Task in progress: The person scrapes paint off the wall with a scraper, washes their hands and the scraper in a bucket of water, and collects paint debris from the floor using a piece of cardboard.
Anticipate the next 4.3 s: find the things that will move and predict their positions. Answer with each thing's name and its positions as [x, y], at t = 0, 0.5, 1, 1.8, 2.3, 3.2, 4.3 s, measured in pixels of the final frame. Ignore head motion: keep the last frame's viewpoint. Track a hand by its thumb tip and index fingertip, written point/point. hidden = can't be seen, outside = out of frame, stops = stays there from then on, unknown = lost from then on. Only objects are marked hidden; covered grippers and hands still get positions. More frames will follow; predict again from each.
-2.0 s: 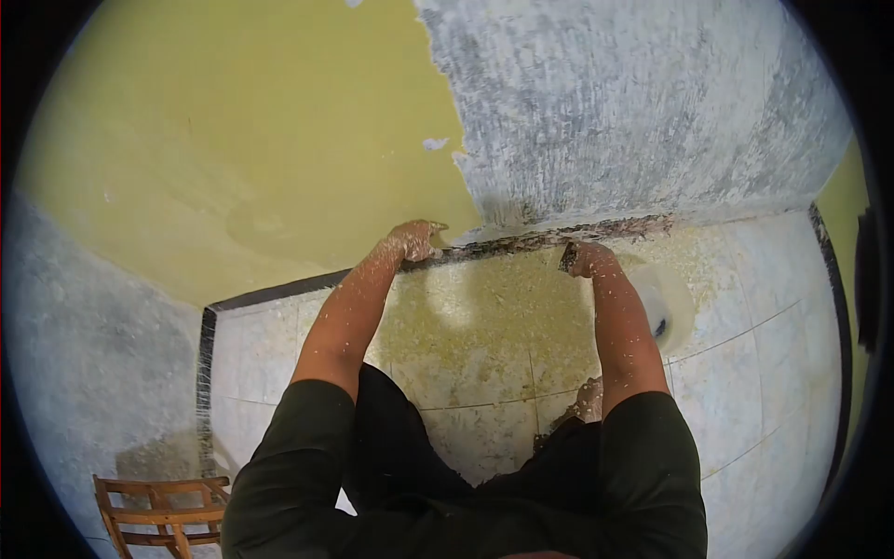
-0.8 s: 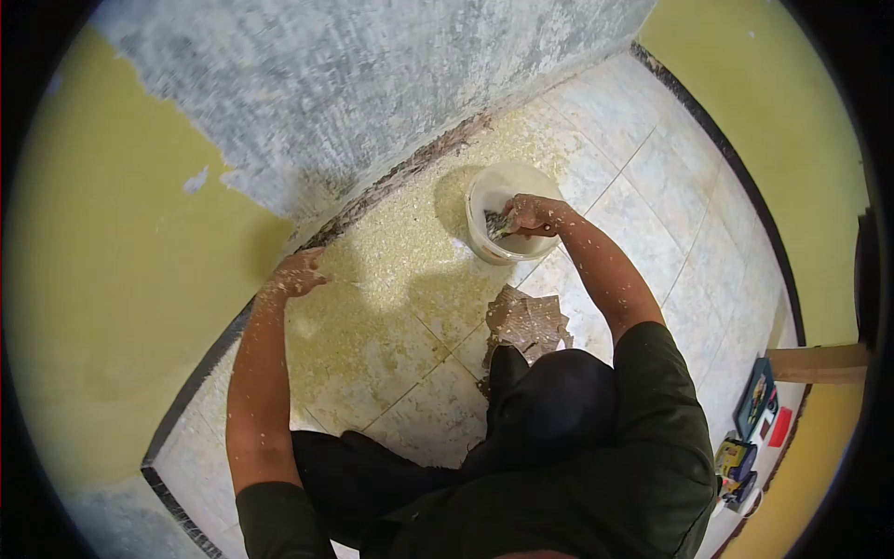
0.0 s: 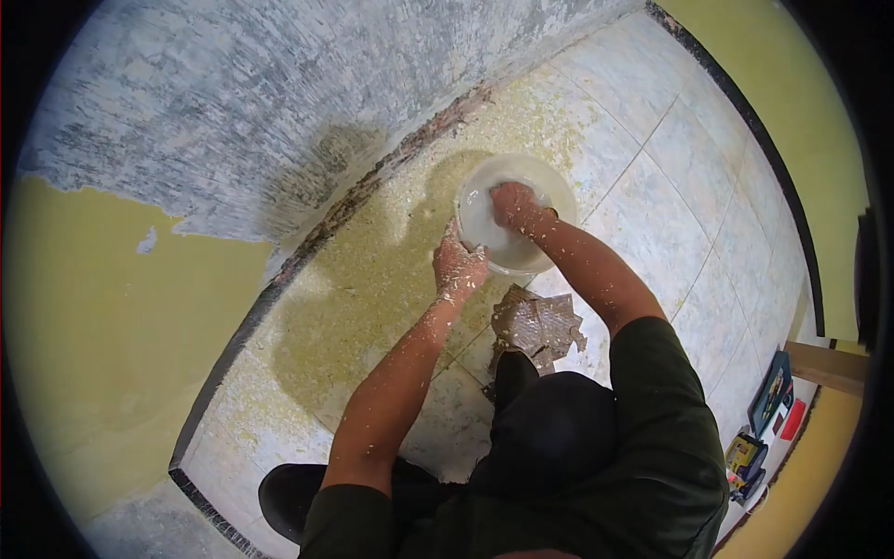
white plastic bucket: [514, 214] [494, 250] stops
dark gray and orange rag: hidden [485, 227] [496, 222] [495, 245] [492, 258] [508, 255] [479, 237]
left hand: [481, 249]/[462, 223] [458, 281]/[439, 254] [503, 266]/[475, 211] [463, 224]/[468, 218] [473, 220]/[468, 218] [490, 251]/[483, 246] [476, 276]/[472, 275]
right hand: [498, 211]/[500, 208] [502, 233]/[504, 224] [506, 232]/[515, 224] [521, 208]/[509, 196] [485, 233]/[496, 236] [499, 277]/[503, 231] [482, 234]/[479, 217]

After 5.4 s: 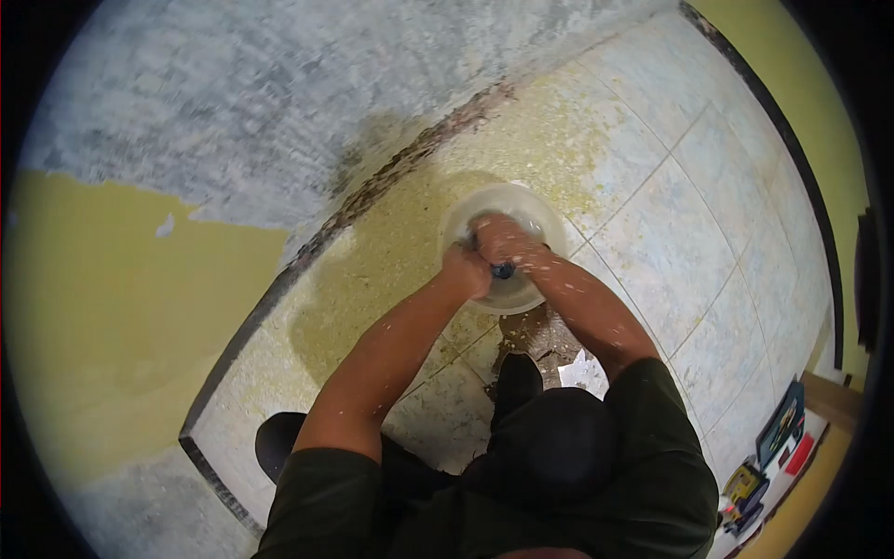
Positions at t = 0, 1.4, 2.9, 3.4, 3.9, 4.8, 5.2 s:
left hand: [473, 284]/[471, 278] [483, 243]/[483, 248] [493, 276]/[481, 268] [496, 287]/[484, 279] [489, 288]/[487, 282] [500, 276]/[494, 265] [483, 285]/[485, 265]
right hand: [487, 251]/[486, 243] [489, 231]/[489, 224] [523, 255]/[524, 243] [523, 266]/[512, 240] [524, 265]/[521, 259] [518, 263]/[515, 250] [515, 258]/[518, 253]

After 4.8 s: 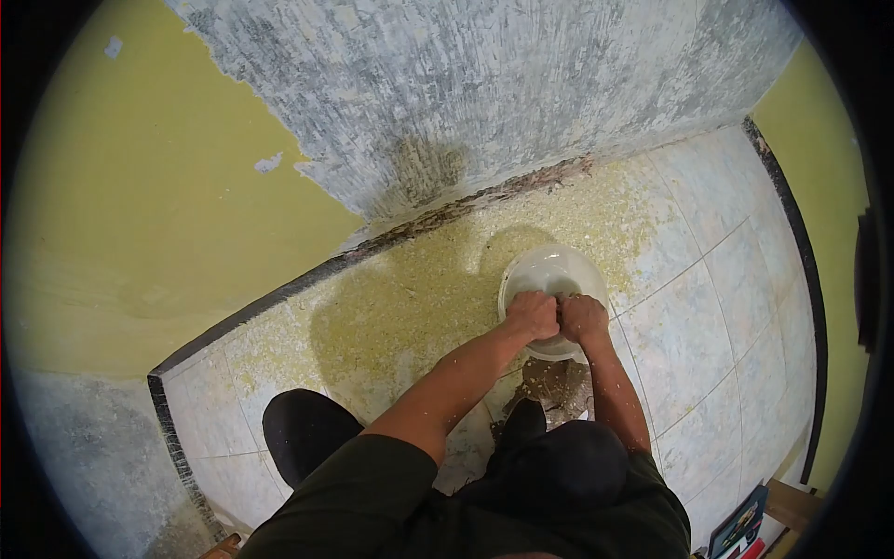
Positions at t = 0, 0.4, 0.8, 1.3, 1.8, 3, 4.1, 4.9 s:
white plastic bucket: [553, 299] [553, 299] [553, 299] [553, 299] [553, 299] [553, 299] [561, 308] [634, 367]
dark gray and orange rag: [559, 313] [546, 320] [558, 306] [531, 323] stops
left hand: [547, 324]/[542, 314] [530, 329]/[536, 312] [464, 300]/[480, 282] [364, 299]/[372, 280] [350, 322]/[360, 296] [369, 324]/[376, 293] [522, 325]/[526, 294] [413, 314]/[424, 282]
right hand: [564, 318]/[563, 307] [563, 313]/[565, 310] [565, 313]/[565, 300] [613, 367]/[621, 361] [556, 318]/[557, 311] [598, 358]/[607, 347] [600, 342]/[630, 333] [637, 408]/[646, 392]

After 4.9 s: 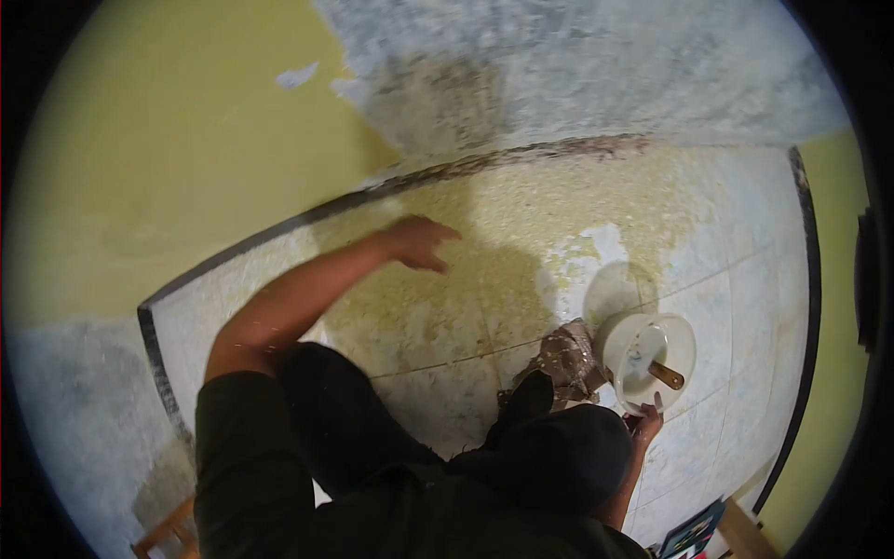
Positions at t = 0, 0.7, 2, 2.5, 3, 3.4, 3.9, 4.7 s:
white plastic bucket: [648, 362] [647, 359] [676, 432] stops
brown cardboard piece: [564, 361] [564, 361] [564, 361] [562, 381] [567, 371] [558, 374] [548, 393] [561, 389]
left hand: [444, 273]/[459, 236] [380, 277]/[388, 251] [517, 252]/[530, 232] [567, 363]/[590, 341] [505, 277]/[522, 257] [468, 284]/[484, 262] [446, 288]/[462, 268] [459, 286]/[469, 267]
right hand: [645, 406]/[654, 391] [666, 386]/[671, 360] [658, 461]/[649, 449] [564, 402]/[593, 360] [552, 397]/[568, 366] [560, 396]/[595, 360] [543, 434]/[563, 383] [570, 424]/[577, 414]

